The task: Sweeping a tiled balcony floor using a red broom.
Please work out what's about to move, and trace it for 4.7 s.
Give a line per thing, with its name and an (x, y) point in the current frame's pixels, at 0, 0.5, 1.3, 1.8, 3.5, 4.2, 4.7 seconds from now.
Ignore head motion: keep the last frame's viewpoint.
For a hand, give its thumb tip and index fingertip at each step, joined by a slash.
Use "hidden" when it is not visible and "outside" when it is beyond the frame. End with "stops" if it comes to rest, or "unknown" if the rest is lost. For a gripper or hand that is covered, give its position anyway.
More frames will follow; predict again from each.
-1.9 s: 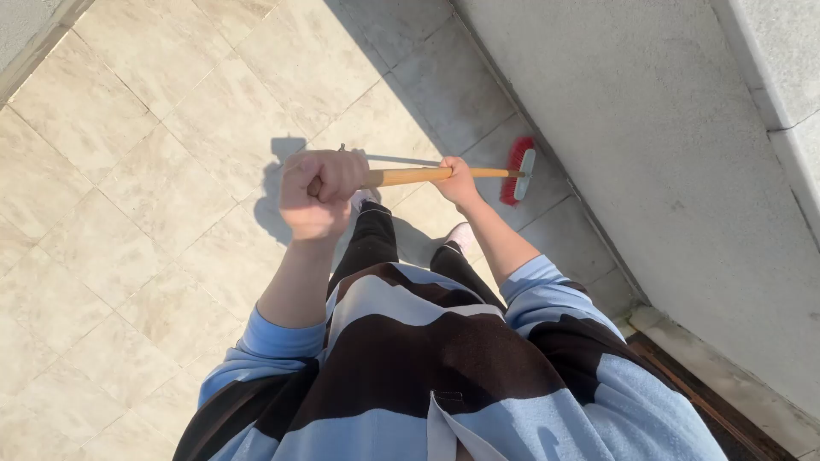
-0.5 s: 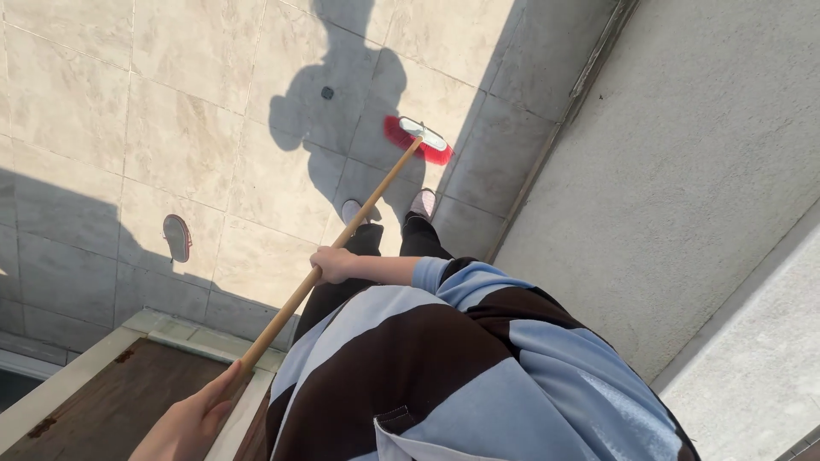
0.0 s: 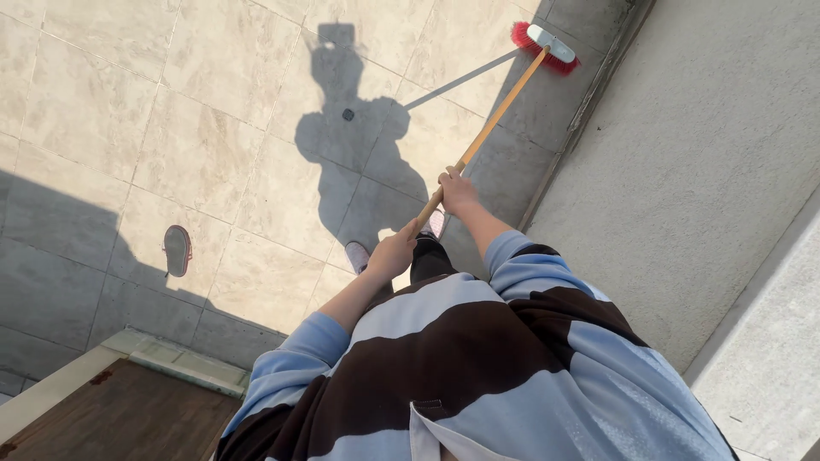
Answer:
red broom with wooden handle: (493, 120) (369, 228) (371, 164) (304, 235) (426, 19) outside outside
left hand: (414, 243)/(414, 220) (260, 406)/(265, 373) (365, 290)/(380, 269) (365, 220)/(366, 221) (486, 51)/(473, 43) outside outside
right hand: (443, 199)/(443, 184) (334, 300)/(333, 286) (353, 261)/(363, 243) (500, 170)/(490, 202) unknown

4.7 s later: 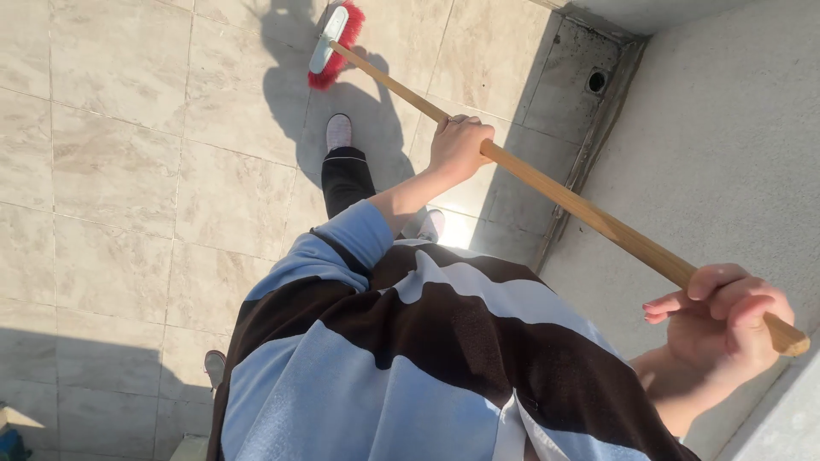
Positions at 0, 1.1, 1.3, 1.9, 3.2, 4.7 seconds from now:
red broom with wooden handle: (423, 105) outside outside (615, 173) (460, 176) (198, 77)
left hand: (491, 151)/(484, 145) outside (413, 6)/outside (602, 237)/(597, 235) outside outside
right hand: (760, 298)/(716, 318) outside outside/(540, 3) outside/(653, 449) (321, 297)/(337, 290) outside

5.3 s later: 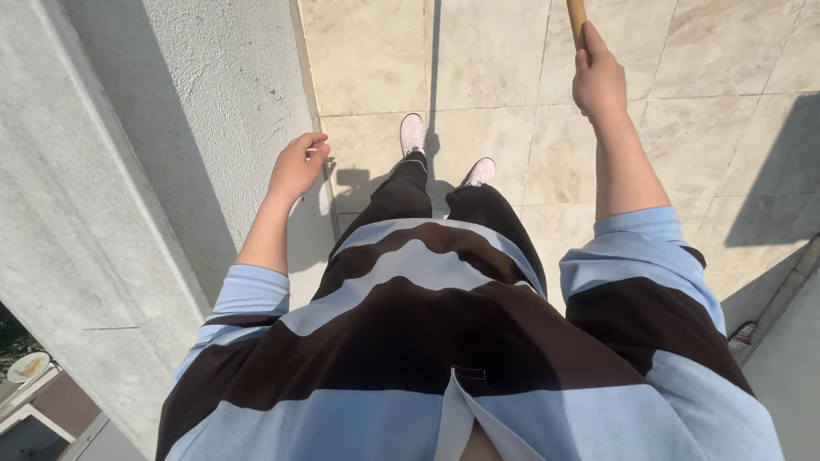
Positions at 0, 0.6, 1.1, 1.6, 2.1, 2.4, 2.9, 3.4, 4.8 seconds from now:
red broom with wooden handle: (577, 10) (491, 133) (392, 250) (388, 176) (353, 240) (376, 255) (379, 6) (374, 154) (523, 194)
left hand: (325, 149)/(324, 140) (459, 187)/(459, 193) (364, 379)/(368, 389) (386, 243)/(385, 244) (354, 312)/(346, 298) (389, 413)/(391, 403) (413, 183)/(393, 159) (426, 321)/(413, 307) (543, 325)/(529, 307)
right hand: (582, 52)/(587, 26) (488, 221)/(495, 190) (517, 313)/(512, 300) (525, 293)/(526, 279) (446, 275)/(446, 261) (405, 316)/(363, 320) (400, 77)/(397, 59) (417, 221)/(404, 220) (523, 211)/(517, 208)

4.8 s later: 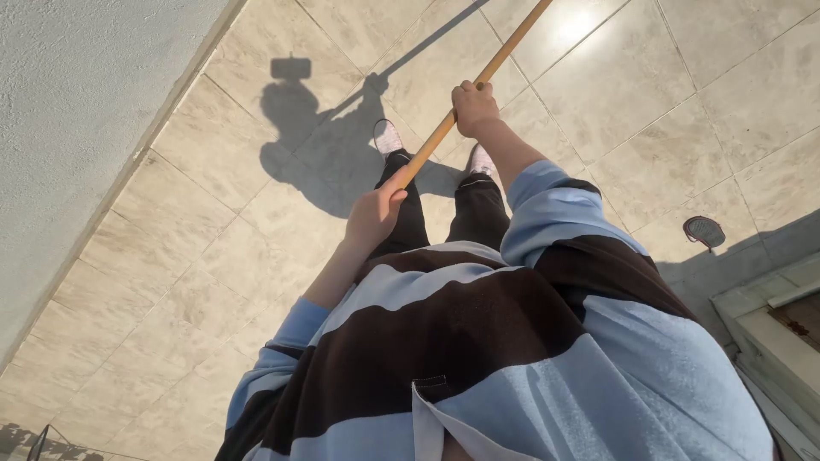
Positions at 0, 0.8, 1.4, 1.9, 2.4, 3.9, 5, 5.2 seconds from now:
red broom with wooden handle: (500, 58) (532, 193) (504, 205) (355, 371) (420, 284) (382, 443) (495, 334) (496, 392)
left hand: (403, 195)/(404, 170) (432, 353)/(423, 322) (434, 336)/(430, 310) outside (412, 420)/(401, 399) (419, 431)/(420, 420) (554, 344)/(539, 347) (564, 379)/(550, 382)
right hand: (461, 112)/(459, 104) (453, 263)/(461, 249) (471, 228)/(462, 225) (342, 424)/(344, 412) (422, 296)/(422, 291) outside unknown

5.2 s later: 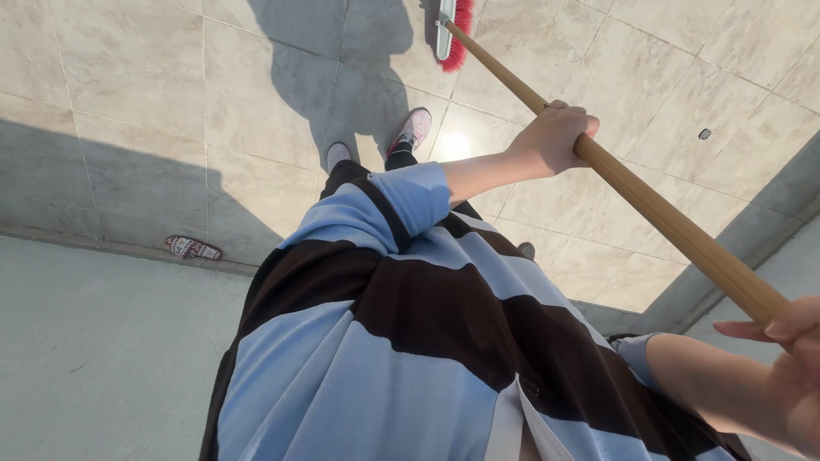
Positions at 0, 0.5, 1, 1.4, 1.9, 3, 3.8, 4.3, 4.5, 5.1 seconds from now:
red broom with wooden handle: (528, 97) outside outside outside outside hidden hidden hidden hidden outside
left hand: (587, 163)/(577, 149) (354, 31)/(332, 32) (503, 10)/outside outside outside outside outside outside outside outside
right hand: outside/(791, 327) (481, 41)/(471, 66) (810, 217)/(787, 245) outside unknown

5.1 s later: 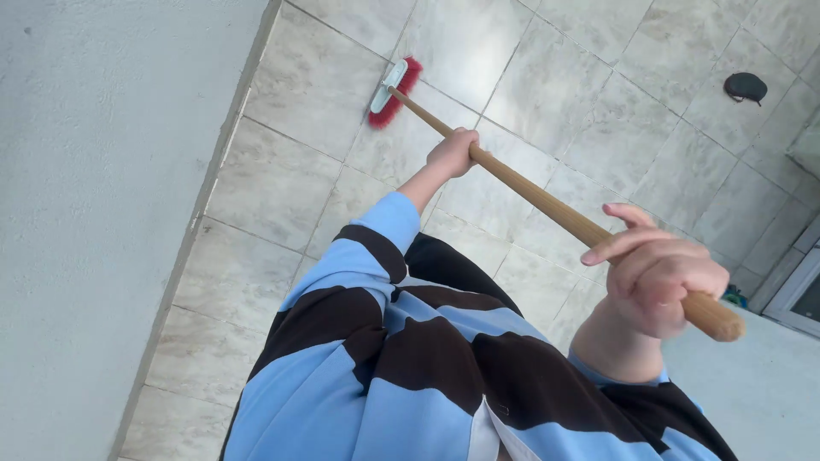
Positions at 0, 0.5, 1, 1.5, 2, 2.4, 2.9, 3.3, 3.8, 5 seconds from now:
red broom with wooden handle: (438, 125) (524, 335) outside (449, 448) outside outside (637, 445) outside (723, 437) outside
left hand: (482, 158)/(470, 154) (464, 380)/(455, 354) outside (469, 433)/(444, 432) outside (510, 457)/(499, 460) outside outside/(642, 460) outside outside
right hand: (688, 296)/(640, 306) outside/(492, 406) (448, 386)/(449, 399) (422, 370)/(418, 378) (474, 414)/(473, 429) (482, 394)/(481, 403) (570, 356)/(570, 371) (583, 401)/(580, 413) (643, 360)/(642, 372) (751, 217)/(757, 227)

